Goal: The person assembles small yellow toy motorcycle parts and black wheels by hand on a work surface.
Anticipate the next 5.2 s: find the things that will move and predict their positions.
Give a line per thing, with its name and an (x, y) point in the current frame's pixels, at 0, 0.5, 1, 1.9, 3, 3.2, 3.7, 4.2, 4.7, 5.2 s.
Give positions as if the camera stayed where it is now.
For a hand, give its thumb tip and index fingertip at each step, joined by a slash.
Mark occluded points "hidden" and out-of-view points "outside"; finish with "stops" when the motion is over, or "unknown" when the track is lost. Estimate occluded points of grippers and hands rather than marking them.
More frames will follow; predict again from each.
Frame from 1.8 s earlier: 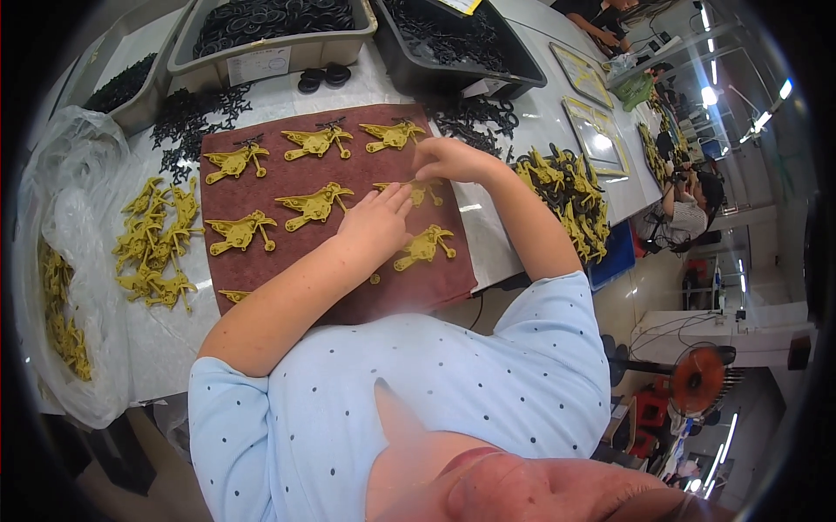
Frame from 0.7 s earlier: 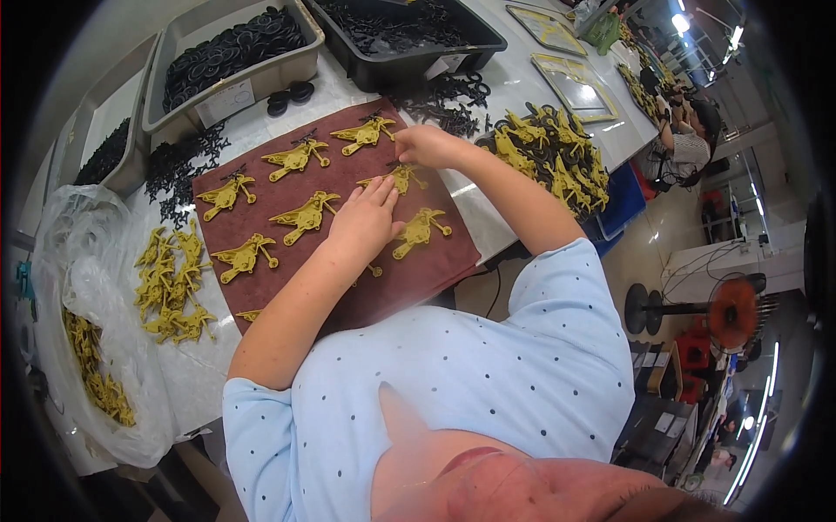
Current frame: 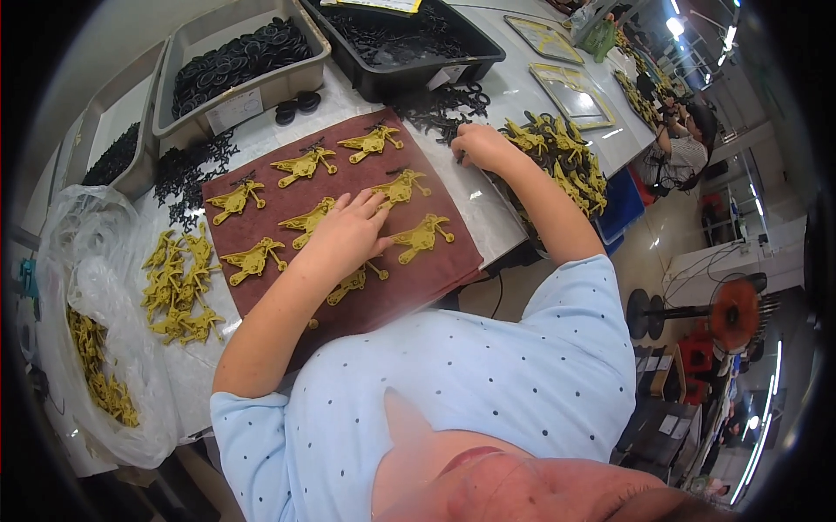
black toy handlebar: hidden hidden hidden hidden hidden hidden (460, 155) (435, 148) (321, 194) (318, 200)
left hand: (386, 240)/(383, 209) (389, 203)/(391, 191) (409, 223)/(404, 198) (413, 225)/(402, 200) (412, 223)/(399, 198) (410, 224)/(399, 198) (408, 217)/(399, 190) (354, 261)/(333, 216) (347, 270)/(325, 224) (348, 270)/(327, 223)
right hand: (468, 158)/(461, 154) (400, 179)/(404, 168) (413, 177)/(405, 170) (409, 176)/(409, 170) (401, 175)/(404, 176) (403, 176)/(405, 174) (454, 135)/(447, 130) (437, 155)/(437, 145) (330, 193)/(324, 190) (335, 189)/(324, 194)

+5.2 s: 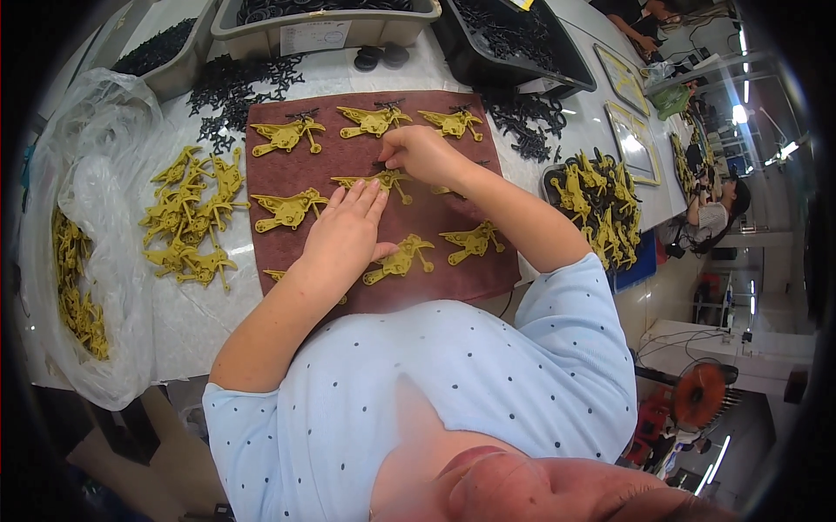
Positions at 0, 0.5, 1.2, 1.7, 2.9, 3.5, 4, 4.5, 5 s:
black toy handlebar: hidden hidden hidden (536, 155) (329, 177) (309, 172) (306, 182) stops
left hand: (388, 247)/(381, 192) (387, 245)/(380, 195) (390, 242)/(381, 194) (383, 243)/(378, 193) (321, 250)/(300, 207) (325, 255)/(302, 207) (333, 262)/(308, 209) stops
right hand: (398, 157)/(385, 158) (386, 170)/(388, 162) (388, 169)/(389, 161) (536, 155)/(534, 149) (338, 169)/(336, 171) (326, 164)/(327, 156) (321, 175)/(318, 166) stops

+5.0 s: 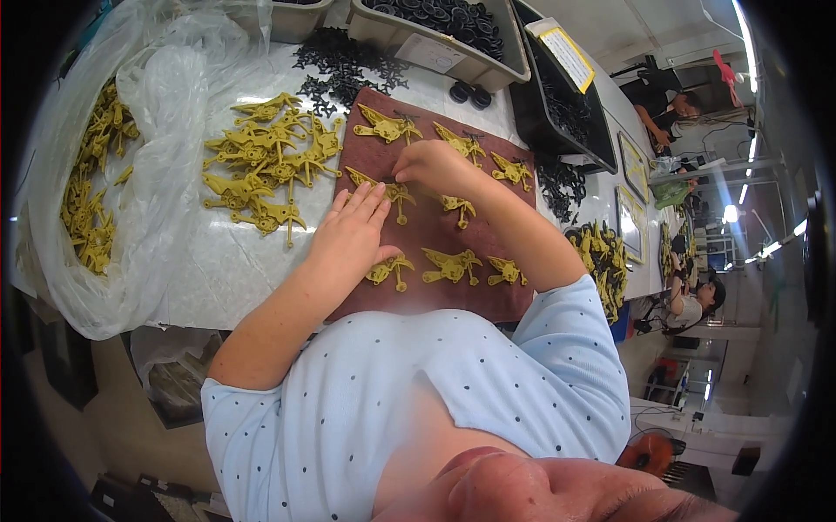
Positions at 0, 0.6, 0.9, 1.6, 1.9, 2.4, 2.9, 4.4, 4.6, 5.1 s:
black toy handlebar: hidden hidden (547, 176) (519, 192) (410, 231) (393, 239) (387, 246) (390, 239) stops
black toy handlebar: hidden hidden hidden hidden hidden hidden hidden (561, 199) (549, 203) (487, 226)
left hand: (392, 252)/(384, 201) (381, 247)/(380, 198) (377, 237)/(377, 191) (375, 231)/(370, 202) (383, 290)/(388, 268) (372, 287)/(380, 268) (375, 286)/(381, 269) (440, 283)/(452, 270) (437, 277)/(450, 264) (436, 276)/(445, 261)
right hand: (400, 177)/(399, 170) (398, 180)/(398, 164) (542, 180)/(545, 175) (525, 188)/(527, 182) (419, 231)/(412, 217) (399, 240)/(399, 232) (391, 246)/(395, 239) (557, 207)/(560, 198) (547, 211)/(542, 203) (489, 229)/(490, 221)

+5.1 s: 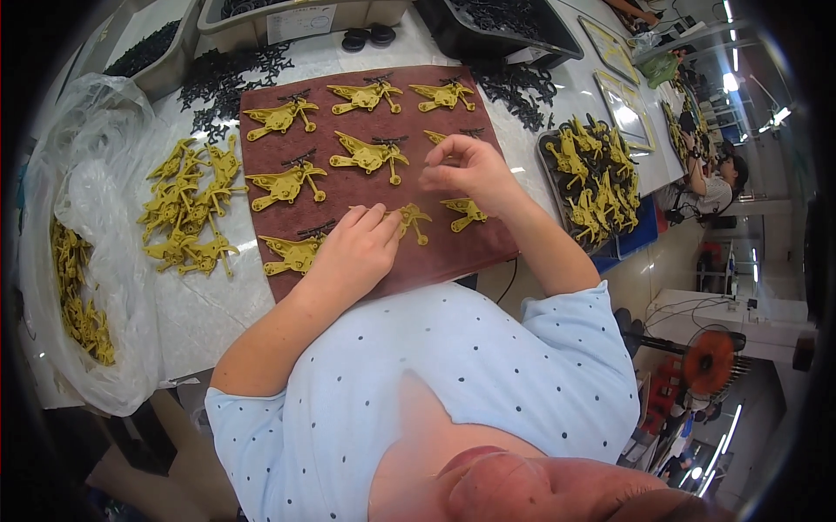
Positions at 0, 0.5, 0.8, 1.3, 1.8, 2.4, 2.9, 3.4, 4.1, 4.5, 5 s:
black toy handlebar: (426, 170) (418, 188) (409, 199) (401, 200) (404, 202) (404, 211) (400, 207) (400, 206) (404, 199) stops
left hand: (387, 245)/(394, 225) (393, 252)/(403, 229) (393, 254)/(403, 231) (392, 254)/(403, 230) (393, 253)/(403, 229) (393, 253)/(401, 230) (392, 251)/(401, 231) (393, 252)/(400, 232) (393, 250)/(397, 232) (433, 247)/(438, 230) (452, 241)/(461, 220)
right hand: (429, 172)/(428, 163) (427, 190)/(422, 180) (416, 200)/(411, 193) (412, 200)/(407, 191) (414, 202)/(412, 194) (408, 208)/(415, 197) (401, 208)/(409, 198) (404, 204)/(408, 195) (532, 117)/(541, 110) (524, 121)/(529, 112) (527, 126)/(532, 114)

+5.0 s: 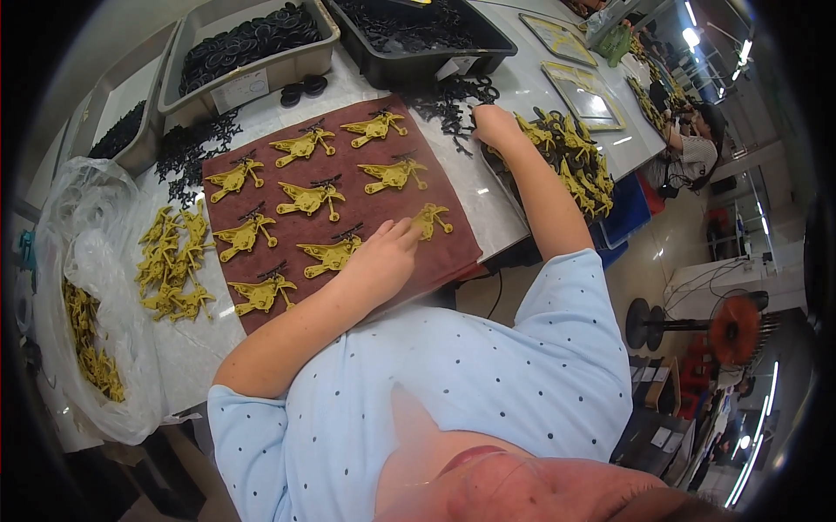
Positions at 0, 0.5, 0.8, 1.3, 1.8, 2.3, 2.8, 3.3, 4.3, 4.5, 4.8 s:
black toy handlebar: (472, 127) (471, 110) (471, 110) (437, 172) (411, 209) (410, 210) (413, 208) stops
right hand: (476, 136)/(479, 123) (469, 121)/(469, 105) (476, 123)/(469, 104) (446, 169)/(429, 162) (425, 206)/(415, 202) (431, 204)/(416, 203) (425, 209)/(418, 200) (448, 156)/(448, 151) (420, 139)/(418, 132) (358, 101)/(356, 92) (321, 107)/(328, 97)

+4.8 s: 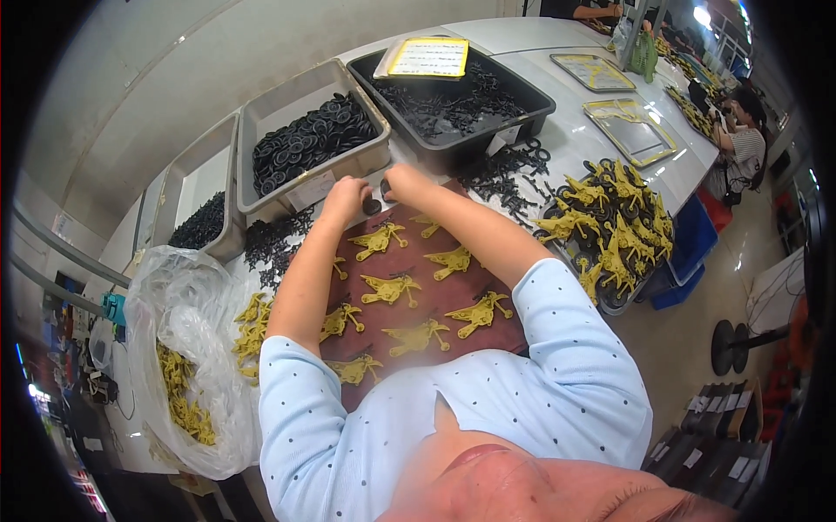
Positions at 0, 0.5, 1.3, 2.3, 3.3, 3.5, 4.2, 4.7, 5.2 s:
black toy wheel: (364, 191) (415, 218) (420, 232) hidden (425, 234) stops
black toy wheel: (385, 187) (461, 201) (456, 206) (465, 216) stops
black toy wheel: (372, 206) (372, 206) (372, 206) (363, 251) (367, 257) (367, 257) hidden hidden hidden
black toy wheel: hidden (391, 195) (391, 195) (401, 242) stops
black toy wheel: hidden (358, 196) (358, 196) (358, 196) hidden hidden (301, 290) stops
black toy wheel: hidden (387, 184) (387, 184) (387, 184) (375, 189) (351, 236) (340, 275) stops
left hand: (370, 190)/(365, 180) (419, 225)/(419, 199) (419, 227)/(412, 218) (366, 262)/(355, 245) (364, 189)/(358, 186) (349, 201)/(346, 187) (309, 288)/(303, 276) (311, 284)/(303, 274) (309, 283)/(302, 281)
right hand: (388, 196)/(392, 185) (459, 208)/(460, 192) (444, 202)/(444, 185) (413, 250)/(405, 240) (384, 197)/(382, 187) (361, 247)/(350, 232) (353, 278)/(351, 274) (354, 277)/(352, 275) (347, 272)/(346, 266)

